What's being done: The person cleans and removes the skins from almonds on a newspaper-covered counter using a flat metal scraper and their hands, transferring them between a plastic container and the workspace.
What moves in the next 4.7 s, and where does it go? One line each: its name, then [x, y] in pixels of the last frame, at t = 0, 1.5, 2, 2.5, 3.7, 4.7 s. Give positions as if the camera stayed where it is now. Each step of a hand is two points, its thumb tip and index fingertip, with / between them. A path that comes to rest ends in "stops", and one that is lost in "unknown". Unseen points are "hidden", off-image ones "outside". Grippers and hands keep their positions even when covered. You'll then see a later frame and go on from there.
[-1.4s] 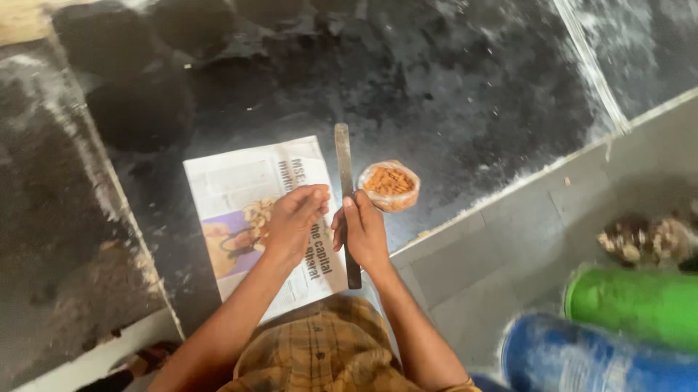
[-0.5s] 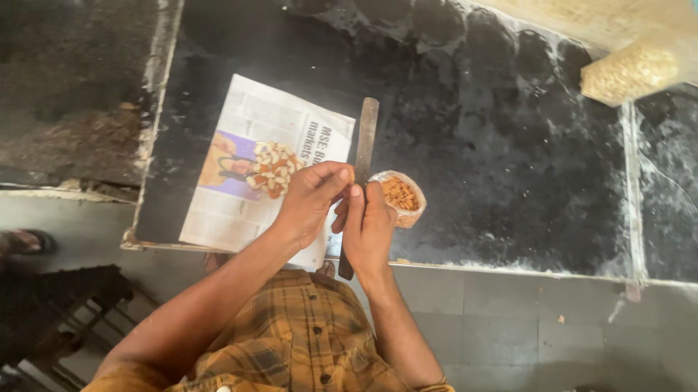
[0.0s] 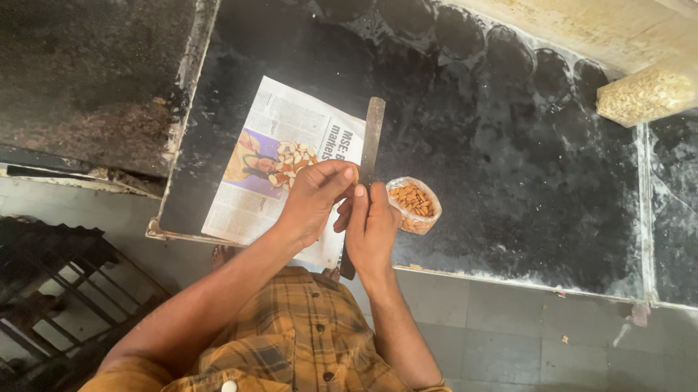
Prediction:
flat metal scraper blade: [363, 186] [355, 185] [339, 182] [347, 178] [446, 278] [395, 230]
almond: [356, 174] [353, 182] [339, 176] [311, 164] hidden hidden
left hand: [349, 169]/[357, 176] [347, 177]/[348, 185] [341, 172]/[336, 183] [313, 167]/[310, 166] [391, 190]/[392, 191] [346, 193]/[353, 189]
right hand: [359, 186]/[356, 203] [350, 184]/[342, 192] [340, 180]/[332, 190] [338, 169]/[338, 176] [452, 263]/[444, 271] [394, 219]/[388, 222]

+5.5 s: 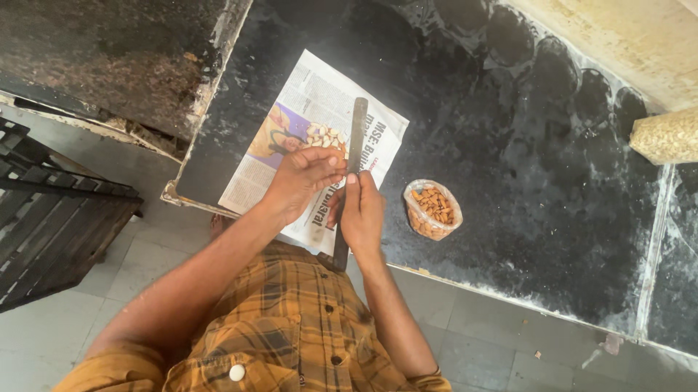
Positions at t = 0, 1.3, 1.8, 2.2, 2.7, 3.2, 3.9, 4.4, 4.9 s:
flat metal scraper blade: [351, 183] [356, 178] [346, 179] [373, 174] [441, 244] [476, 287] [417, 218] [383, 193] [379, 193]
almond: [345, 164] [349, 166] [346, 168] [333, 154] hidden hidden hidden hidden hidden
almond: hidden hidden hidden hidden hidden hidden [404, 194] [376, 178] [372, 178]
left hand: [334, 161]/[339, 157] [342, 166]/[350, 165] [342, 172]/[344, 170] [334, 161]/[336, 151] [333, 112]/[338, 104] [412, 196]/[419, 196] [402, 191]/[405, 190] [369, 174]/[376, 178] [365, 174]/[372, 183]
right hand: [352, 175]/[341, 186] [351, 174]/[346, 186] [344, 177]/[338, 186] [360, 166]/[365, 176] [436, 232]/[436, 233] [475, 274]/[470, 280] [421, 215]/[408, 224] [380, 190]/[374, 205] [376, 191]/[370, 205]

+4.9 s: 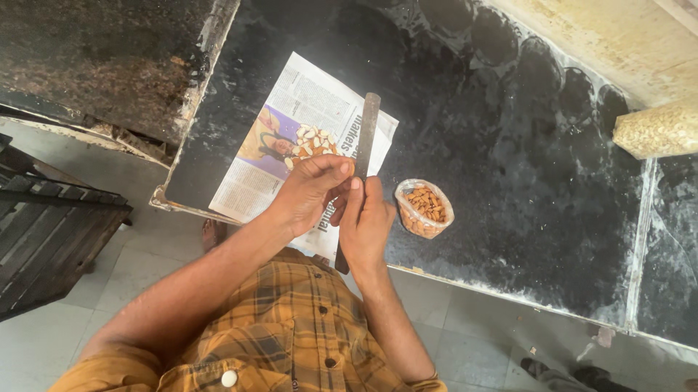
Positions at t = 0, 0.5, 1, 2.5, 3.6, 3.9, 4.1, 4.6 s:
flat metal scraper blade: [358, 182] [358, 185] [360, 182] [414, 250] [439, 284] [422, 251] [389, 222] [358, 195]
almond: hidden hidden hidden hidden hidden [402, 206] [372, 192] [350, 179]
left hand: [344, 164]/[351, 173] [348, 173]/[351, 172] [352, 170]/[354, 174] [346, 138]/[350, 133] [408, 203]/[418, 194] [395, 208]/[398, 207] [369, 195]/[371, 192] [343, 177]/[353, 181]
right hand: [354, 180]/[349, 194] [354, 181]/[350, 196] [357, 178]/[350, 192] [403, 237]/[407, 235] [438, 268]/[434, 271] [419, 239]/[413, 240] [396, 216]/[383, 227] [356, 192]/[350, 205]

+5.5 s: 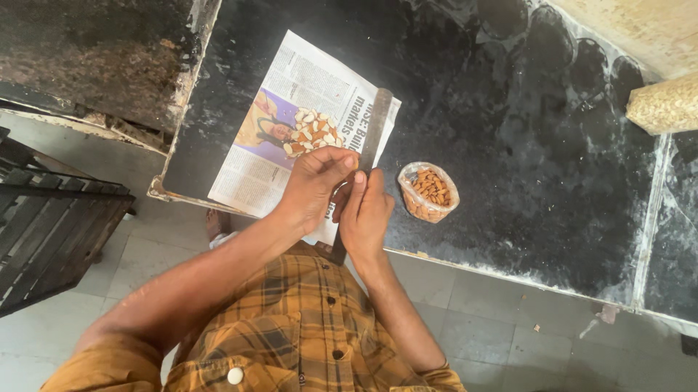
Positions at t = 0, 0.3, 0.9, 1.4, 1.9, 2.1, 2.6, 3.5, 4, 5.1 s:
flat metal scraper blade: [362, 175] [358, 178] [349, 162] [400, 201] [436, 254] [445, 259] [455, 248] [441, 228] [469, 195] [518, 196]
almond: [357, 160] [356, 166] [342, 143] hidden hidden hidden hidden hidden hidden hidden
almond: hidden hidden hidden hidden hidden hidden hidden [402, 217] hidden [498, 166]
left hand: [349, 161]/[353, 163] [351, 163]/[354, 168] [345, 156]/[346, 151] [318, 120]/[321, 113] [410, 186]/[419, 184] [413, 179]/[419, 179] [412, 186]/[414, 181] [402, 218]/[400, 214] [418, 156]/[416, 155] [492, 163]/[499, 169]
right hand: [358, 172]/[352, 186] [356, 172]/[350, 186] [342, 158]/[341, 165] [388, 188]/[394, 188] [434, 238]/[433, 243] [444, 244]/[441, 248] [449, 236]/[447, 240] [429, 220]/[431, 216] [480, 178]/[459, 194] [522, 190]/[511, 201]

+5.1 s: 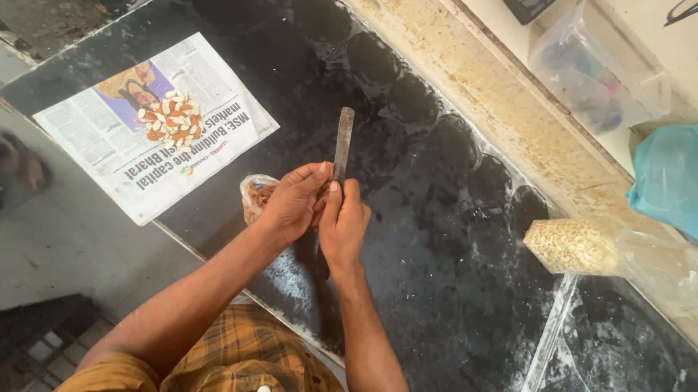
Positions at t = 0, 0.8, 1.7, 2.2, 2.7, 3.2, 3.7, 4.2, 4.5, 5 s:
flat metal scraper blade: [335, 191] [326, 184] [313, 174] [307, 175] [301, 171] [306, 177] [282, 184] [310, 219] [333, 285] [393, 343]
almond: [329, 170] [320, 162] [310, 154] [309, 156] [300, 152] [299, 158] [271, 167] hidden hidden hidden
left hand: [323, 165]/[332, 174] [313, 157]/[322, 167] [304, 150]/[310, 161] [302, 152]/[308, 162] [297, 148]/[302, 160] [295, 156]/[297, 166] [271, 170]/[273, 172] [265, 179]/[278, 169] [274, 161]/[284, 152] [364, 245]/[374, 241]
right hand: [334, 182]/[332, 197] [322, 174]/[322, 193] [309, 165]/[307, 179] [300, 165]/[295, 175] [295, 160]/[293, 171] [296, 162]/[294, 173] [270, 176]/[272, 178] [299, 203]/[305, 208] [333, 264]/[336, 271] [397, 322]/[395, 328]

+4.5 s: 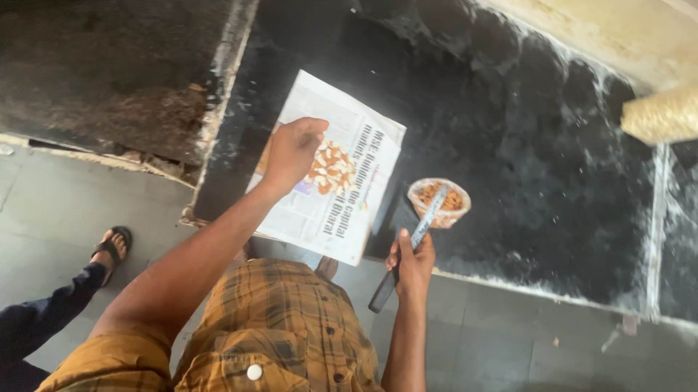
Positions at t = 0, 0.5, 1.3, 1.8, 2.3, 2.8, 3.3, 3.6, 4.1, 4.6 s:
flat metal scraper blade: [409, 248] [474, 284] [465, 283] [427, 230] [393, 216] [390, 204] [395, 202] [395, 203] [393, 200] [389, 194]
almond: hidden hidden [437, 189] [407, 226] [381, 190] [381, 187] [385, 185] [385, 187] [390, 188] [362, 174]
left hand: [317, 141]/[324, 128] [420, 198]/[429, 191] [438, 189]/[440, 186] [403, 223]/[404, 220] [371, 192]/[378, 188] [374, 185]/[381, 187] [378, 185]/[384, 185] [378, 187]/[384, 189] [386, 190]/[387, 191] [361, 178]/[361, 172]
right hand: [404, 230]/[406, 234] [474, 265]/[471, 270] [464, 267]/[461, 273] [412, 221]/[418, 226] [392, 209]/[386, 223] [386, 199]/[384, 214] [391, 199]/[389, 214] [390, 199]/[389, 213] [391, 196]/[385, 209] [382, 187]/[382, 196]

